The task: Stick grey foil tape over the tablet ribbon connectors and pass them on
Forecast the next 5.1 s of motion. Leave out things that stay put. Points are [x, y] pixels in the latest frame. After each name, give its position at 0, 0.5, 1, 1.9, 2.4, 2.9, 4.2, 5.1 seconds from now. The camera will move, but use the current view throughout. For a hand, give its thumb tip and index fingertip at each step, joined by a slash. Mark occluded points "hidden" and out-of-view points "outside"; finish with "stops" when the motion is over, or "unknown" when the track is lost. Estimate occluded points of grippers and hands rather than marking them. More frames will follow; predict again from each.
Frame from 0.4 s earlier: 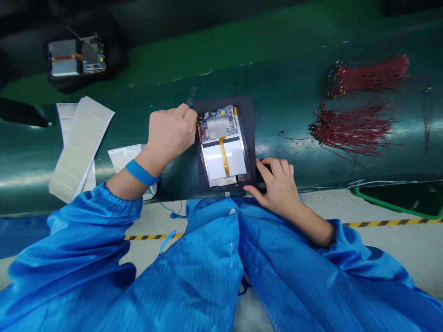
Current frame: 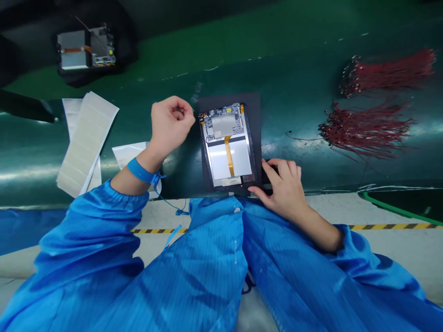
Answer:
open tablet on black foam pad: [228, 145] [228, 145] [228, 145] outside outside outside outside hidden
open tablet on black foam pad: [87, 48] [87, 48] [87, 48] [87, 48] [112, 38] outside [236, 146] [231, 146]
thin red-black wire with small component: [303, 138] [303, 138] [303, 138] hidden hidden hidden [290, 145] [246, 183]
left hand: [185, 113]/[189, 114] [153, 107]/[154, 104] [193, 160]/[195, 152] outside [85, 34]/[90, 47] outside [239, 148]/[242, 141] [228, 178]/[231, 170]
right hand: [249, 187]/[262, 161] [251, 186]/[262, 162] [251, 194]/[261, 164] [287, 91]/[291, 63] [279, 100]/[279, 75] [272, 108]/[265, 97] [289, 140]/[284, 147] [249, 179]/[249, 183]

